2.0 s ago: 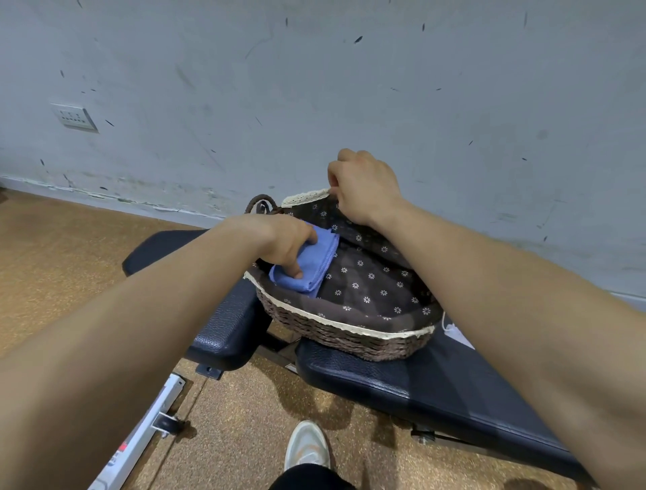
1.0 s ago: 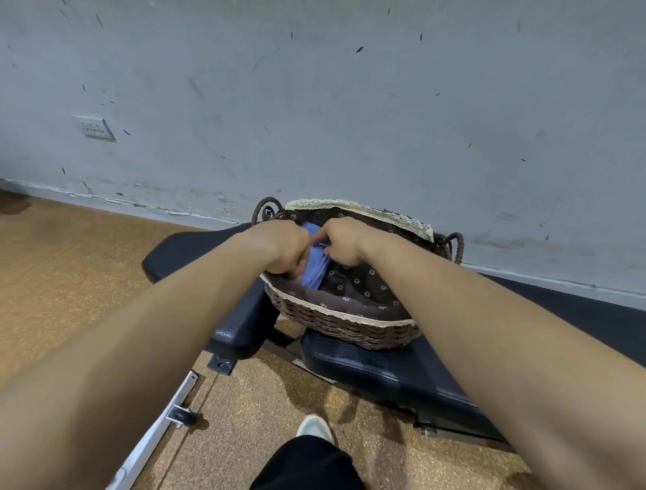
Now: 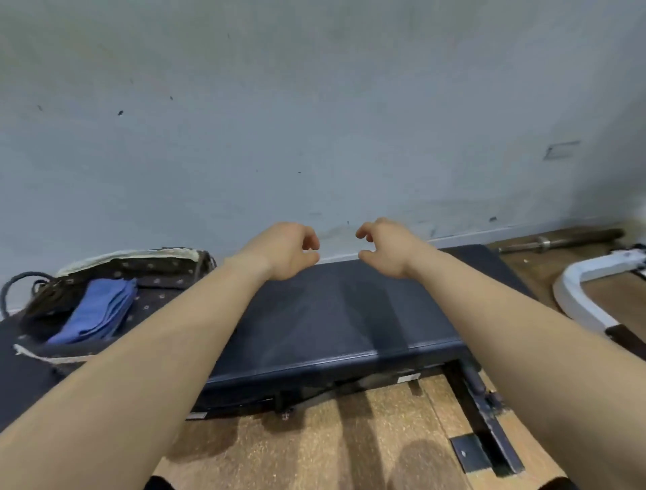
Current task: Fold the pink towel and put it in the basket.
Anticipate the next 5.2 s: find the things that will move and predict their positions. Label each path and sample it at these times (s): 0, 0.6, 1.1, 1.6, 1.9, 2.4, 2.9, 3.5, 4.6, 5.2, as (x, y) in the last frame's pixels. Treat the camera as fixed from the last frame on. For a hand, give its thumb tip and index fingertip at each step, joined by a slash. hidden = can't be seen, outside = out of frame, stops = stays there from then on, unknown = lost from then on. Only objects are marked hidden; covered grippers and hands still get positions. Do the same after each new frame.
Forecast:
left hand: (316, 254)/(316, 248) (344, 241)/(339, 235) (495, 27)/(468, 50) outside unknown
right hand: (363, 252)/(360, 235) (387, 234)/(386, 228) outside/(585, 25) unknown

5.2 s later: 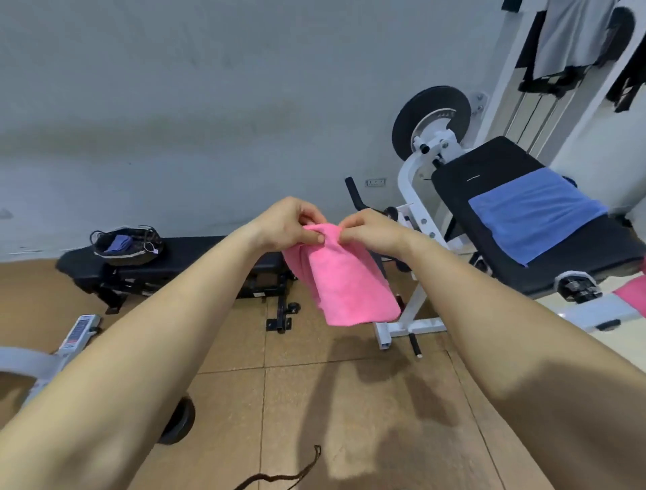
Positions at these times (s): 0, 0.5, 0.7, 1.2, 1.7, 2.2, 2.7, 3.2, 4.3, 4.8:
pink towel: (340, 275) (157, 337) (142, 339) (152, 258) (134, 222) (131, 193) (161, 169) (145, 187) (211, 257) (206, 256)
left hand: (320, 243)/(324, 236) (160, 308)/(155, 306) (131, 282)/(137, 293) (125, 227)/(132, 224) (117, 187)/(116, 190) (128, 168)/(126, 167) (152, 151)/(150, 156) (126, 180)/(129, 184) (193, 233)/(188, 236) (189, 244)/(190, 236)
right hand: (339, 241)/(340, 249) (173, 304)/(179, 292) (154, 297)/(162, 284) (135, 221)/(142, 229) (124, 196)/(130, 194) (131, 167)/(136, 168) (158, 146)/(157, 145) (161, 159)/(161, 159) (235, 229)/(238, 230) (219, 236)/(227, 234)

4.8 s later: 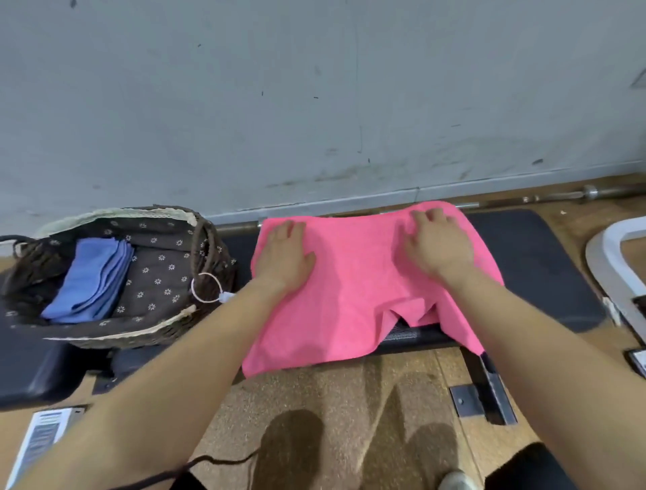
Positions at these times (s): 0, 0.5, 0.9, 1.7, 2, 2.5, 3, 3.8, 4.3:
pink towel: (358, 285) (369, 283) (385, 280) (406, 298) (412, 299) (395, 300) (429, 294) (422, 287) (422, 287)
left hand: (309, 255)/(299, 226) (369, 300)/(365, 270) (479, 253)/(509, 244) (494, 281)/(496, 280) (504, 290)/(516, 283) (468, 240)/(472, 240) (521, 195)/(528, 198) (382, 285)/(380, 259) (293, 309)/(270, 282)
right hand: (411, 229)/(420, 221) (483, 308)/(499, 288) (496, 303)/(504, 306) (542, 306)/(550, 304) (553, 305)/(547, 301) (557, 310)/(563, 311) (591, 307)/(588, 311) (461, 285)/(457, 265) (339, 305)/(333, 276)

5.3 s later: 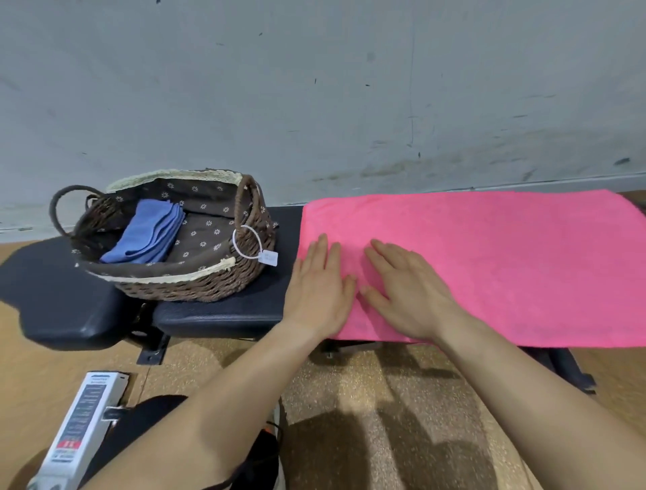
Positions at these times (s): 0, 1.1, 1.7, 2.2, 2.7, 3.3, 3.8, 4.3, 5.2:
pink towel: (474, 265) (492, 273) (506, 270) (513, 268) (515, 272) (532, 273) (511, 293) (527, 283) (543, 300)
left hand: (349, 272)/(333, 239) (322, 300)/(323, 289) (321, 256)/(334, 235) (325, 215)/(325, 221) (407, 178)/(420, 170) (633, 134)/(621, 143) (602, 189)/(591, 187) (625, 222)/(640, 213) outside/(636, 253)
right hand: (361, 282)/(366, 243) (318, 360)/(331, 305) (387, 298)/(382, 298) (432, 281)/(427, 284) (575, 274)/(580, 279) outside outside outside outside

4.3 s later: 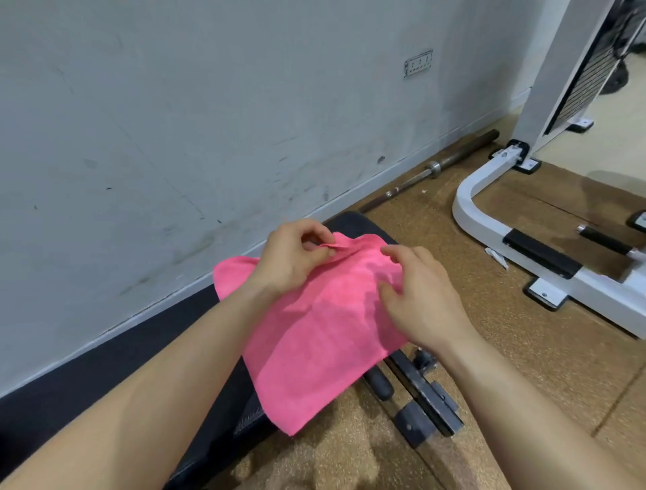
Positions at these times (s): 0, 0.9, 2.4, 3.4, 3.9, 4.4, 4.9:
pink towel: (318, 323) (320, 363) (147, 450) (165, 385) (168, 392) (168, 392) (184, 375)
left hand: (332, 254)/(331, 246) (335, 312)/(324, 296) outside (73, 435)/(72, 427) (74, 469)/(71, 461) (94, 475)/(82, 473) (163, 363)/(146, 326)
right hand: (382, 280)/(380, 246) (342, 292)/(333, 288) (233, 282)/(225, 298) (253, 320)/(257, 329) (268, 353)/(268, 348) (266, 373)/(269, 375) (180, 360)/(192, 310)

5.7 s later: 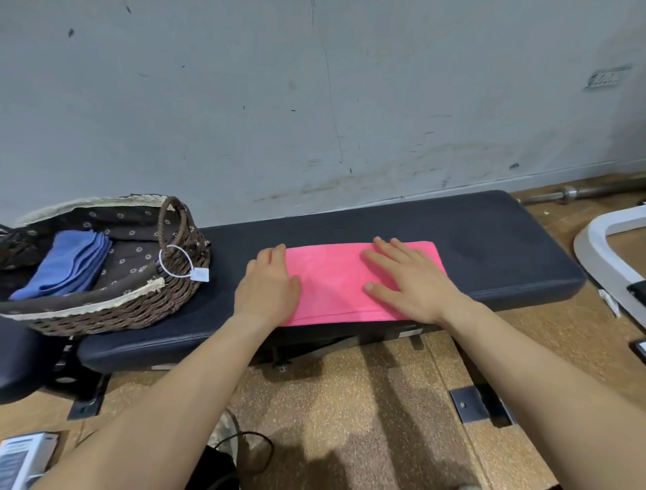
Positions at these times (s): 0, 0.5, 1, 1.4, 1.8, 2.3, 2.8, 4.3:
pink towel: (353, 283) (352, 282) (348, 281) (329, 278) (316, 280) (348, 286) (352, 285) (349, 276)
left hand: (295, 272)/(278, 243) (286, 275)/(274, 270) (286, 273)/(269, 255) (267, 249)/(277, 230) (296, 229)/(310, 211) (366, 266)/(377, 249) (343, 238)/(354, 234) (330, 263)/(317, 259)
right hand: (365, 284)/(365, 248) (358, 307)/(348, 276) (356, 309)/(346, 276) (328, 308)/(321, 274) (320, 276)/(320, 265) (377, 299)/(381, 258) (395, 250)/(385, 228) (360, 278)/(368, 224)

